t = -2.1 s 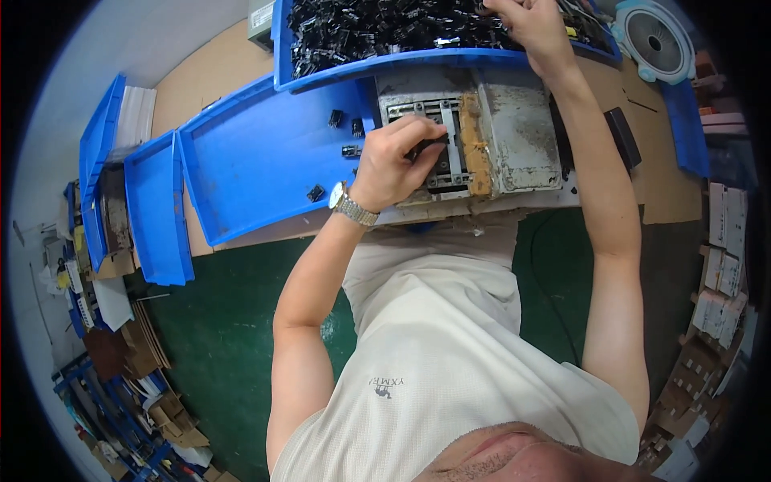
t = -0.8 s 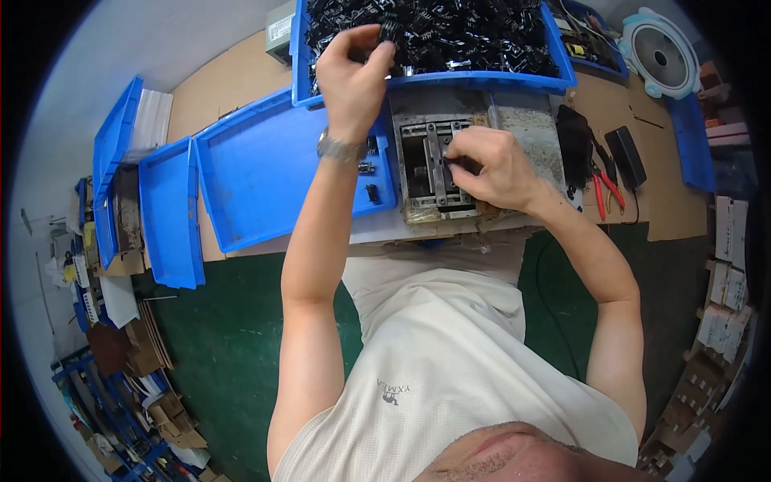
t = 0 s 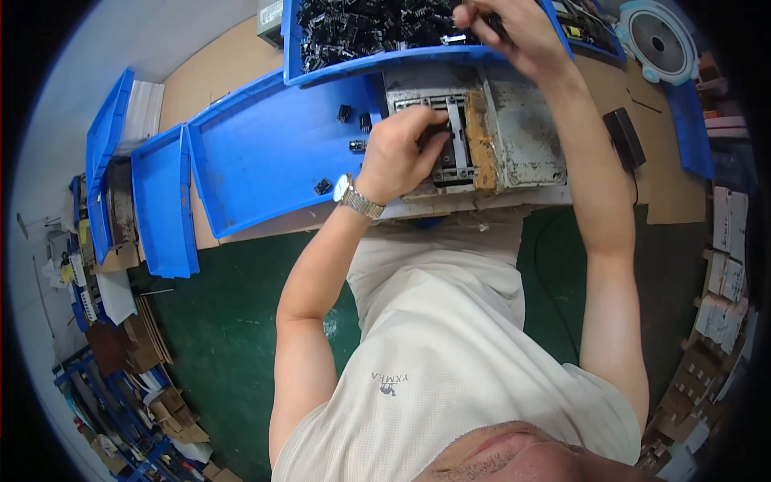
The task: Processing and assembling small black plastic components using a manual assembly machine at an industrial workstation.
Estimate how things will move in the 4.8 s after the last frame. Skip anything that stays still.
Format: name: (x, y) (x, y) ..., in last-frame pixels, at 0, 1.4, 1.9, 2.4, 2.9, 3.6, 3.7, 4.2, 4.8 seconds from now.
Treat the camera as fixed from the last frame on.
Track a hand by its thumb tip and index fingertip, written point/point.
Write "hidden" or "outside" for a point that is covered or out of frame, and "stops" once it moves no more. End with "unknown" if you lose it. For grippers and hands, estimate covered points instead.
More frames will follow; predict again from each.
small black plastic component: (492, 22) (463, 139) hidden hidden hidden hidden hidden hidden hidden
small black plastic component: hidden (322, 31) (306, 43) (430, 113) (445, 143) hidden hidden hidden hidden
small black plastic component: hidden hidden hidden hidden (481, 68) (457, 143) (458, 144) (460, 132) hidden
small black plastic component: hidden hidden hidden hidden hidden (320, 9) (327, 11) (340, 41) (436, 143)
left hand: (442, 136)/(441, 121) (332, 30)/(323, 18) (295, 47)/(298, 35) (429, 127)/(430, 106) (444, 145)/(452, 136) (329, 5)/outside (334, 8)/outside (347, 49)/(338, 27) (444, 144)/(450, 131)
right hand: outside (458, 140)/(459, 129) (358, 156)/(354, 146) outside (479, 81)/(461, 61) (453, 142)/(453, 132) (453, 143)/(454, 134) (457, 122)/(456, 112) outside

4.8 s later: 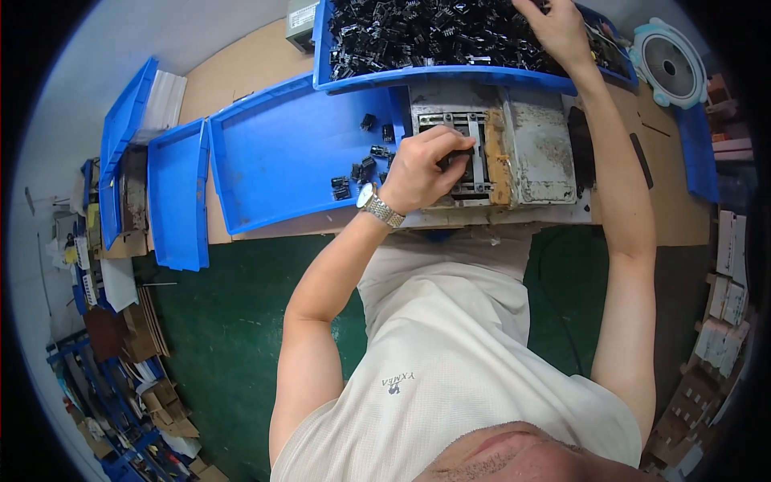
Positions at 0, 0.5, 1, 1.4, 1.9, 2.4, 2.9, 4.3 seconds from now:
small black plastic component: hidden (469, 136) (479, 155) hidden hidden hidden hidden hidden
small black plastic component: hidden hidden (379, 47) (453, 131) (458, 152) hidden hidden hidden
small black plastic component: hidden hidden hidden hidden (542, 33) (479, 133) (478, 151) hidden
small black plastic component: hidden hidden hidden hidden hidden (437, 129) (356, 138) (456, 156)
left hand: (462, 157)/(469, 145) (392, 8)/(383, 6) (369, 54)/(367, 38) (454, 143)/(455, 124) (462, 156)/(464, 143) (438, 131)/(437, 125) (361, 137)/(356, 130) (463, 158)/(465, 149)
right hand: outside (476, 142)/(461, 128) (473, 156)/(473, 146) outside (533, 1)/(536, 9) (475, 140)/(479, 127) (472, 152)/(474, 140) (530, 47)/(517, 32)

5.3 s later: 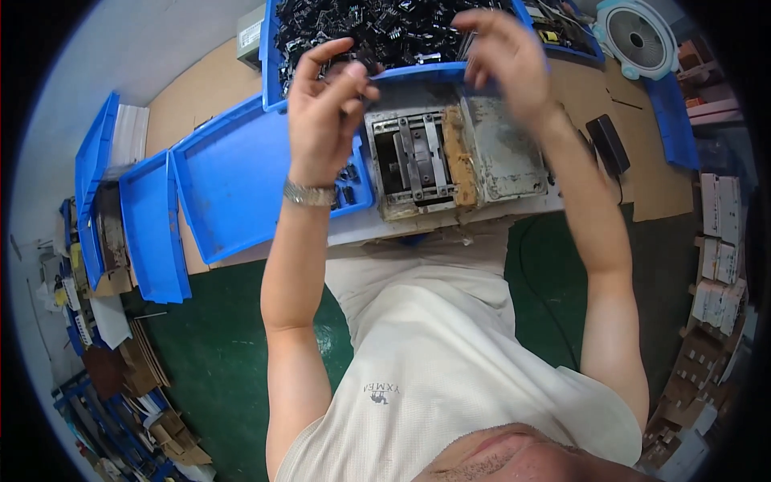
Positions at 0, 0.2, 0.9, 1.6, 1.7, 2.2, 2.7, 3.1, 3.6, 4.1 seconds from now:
small black plastic component: (359, 63) (417, 122) (417, 158) hidden hidden hidden hidden hidden hidden hidden
small black plastic component: hidden hidden (447, 80) (439, 152) (435, 155) hidden hidden hidden hidden hidden
small black plastic component: hidden hidden hidden (334, 40) (319, 33) (411, 127) (412, 163) (355, 105) hidden hidden
small black plastic component: hidden hidden hidden hidden hidden hidden hidden (501, 14) (442, 96) (439, 148)
left hand: (346, 60)/(344, 43) (421, 133)/(411, 101) (419, 157)/(424, 147) (329, 9)/(338, 10) (306, 20)/(325, 12) (400, 130)/(403, 104) (422, 157)/(427, 150) (361, 77)/(358, 73) (329, 46)/(327, 36) (304, 149)/(302, 131)
right hand: (457, 74)/(448, 63) outside (461, 80)/(442, 75) (437, 151)/(433, 139) (435, 155)/(432, 145) outside/(509, 1) (504, 10)/(501, 3) (507, 7)/(502, 4) (453, 104)/(439, 87) (434, 151)/(432, 140)

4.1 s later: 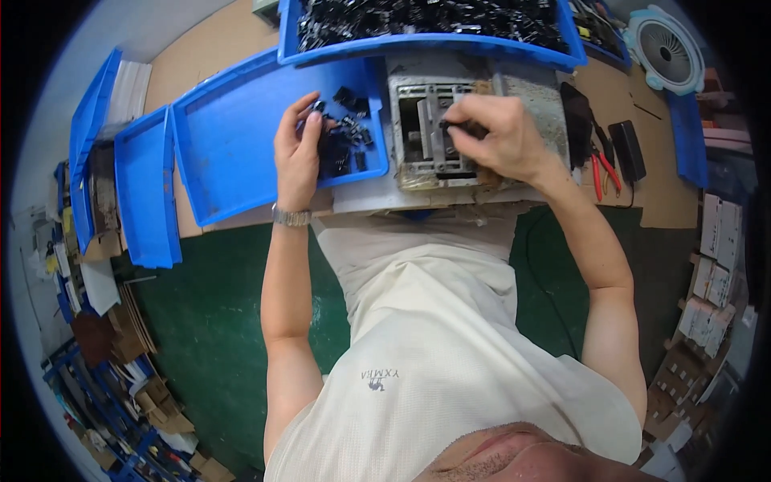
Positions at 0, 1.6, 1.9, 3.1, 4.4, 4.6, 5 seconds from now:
small black plastic component: hidden (455, 117) (462, 134) hidden hidden hidden hidden
small black plastic component: hidden hidden hidden (544, 15) (341, 129) hidden hidden
small black plastic component: hidden hidden hidden hidden (308, 96) (307, 114) (361, 96)
left hand: (316, 113)/(315, 95) outside outside (441, 136)/(439, 129) (297, 102)/(294, 97) (303, 115)/(300, 104) (364, 101)/(361, 80)
right hand: (458, 128)/(458, 117) (461, 122)/(459, 106) (458, 134)/(458, 122) outside/(544, 2) (367, 142)/(360, 127) (356, 137)/(342, 122) outside

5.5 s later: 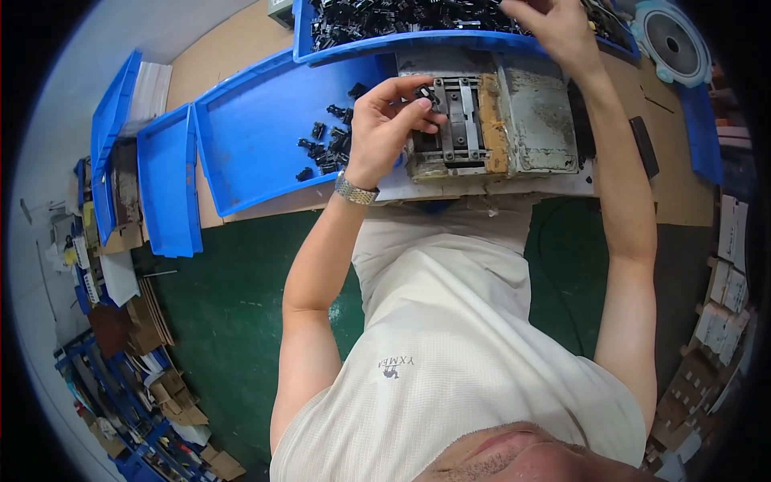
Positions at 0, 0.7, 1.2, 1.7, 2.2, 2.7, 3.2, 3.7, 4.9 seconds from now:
small black plastic component: (426, 96) (326, 121) (314, 125) (408, 101) (429, 99) (426, 101) (424, 99) (406, 93) hidden
left hand: (428, 101)/(432, 80) (317, 116)/(330, 101) (310, 123)/(315, 106) (395, 94)/(411, 84) (423, 103)/(429, 76) (424, 112)/(420, 86) (424, 112)/(414, 90) (411, 99)/(408, 74) (433, 71)/(430, 54)
right hand: (513, 7)/outside (467, 117)/(462, 104) (487, 78)/(487, 62) (615, 123)/(615, 114) (561, 98)/(578, 83) (487, 123)/(457, 86) (478, 115)/(450, 73) (543, 81)/(542, 68) outside

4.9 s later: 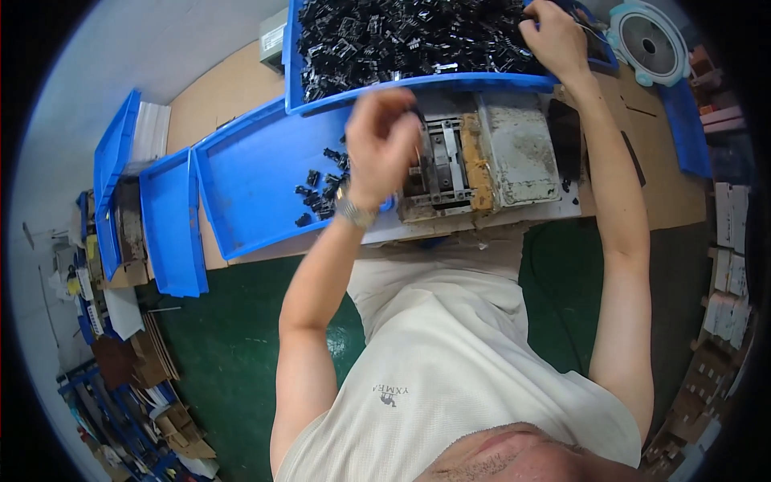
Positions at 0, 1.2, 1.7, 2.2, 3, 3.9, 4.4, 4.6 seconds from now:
small black plastic component: hidden (469, 128) (459, 118) (450, 135) (449, 142) (452, 163) hidden hidden
small black plastic component: hidden hidden hidden hidden hidden (407, 133) (431, 165) (431, 165)
left hand: (415, 118)/(412, 101) (440, 167)/(444, 156) (440, 169)/(444, 158) (427, 154)/(428, 143) (366, 33)/(358, 29) (413, 143)/(401, 118) (439, 165)/(441, 155) (440, 165)/(441, 152)
right hand: (535, 17)/(536, 13) (466, 127)/(460, 120) (462, 129)/(458, 114) (455, 140)/(456, 126) (455, 152)/(446, 140) (451, 160)/(443, 148) (417, 31)/(423, 19) (420, 31)/(428, 21)

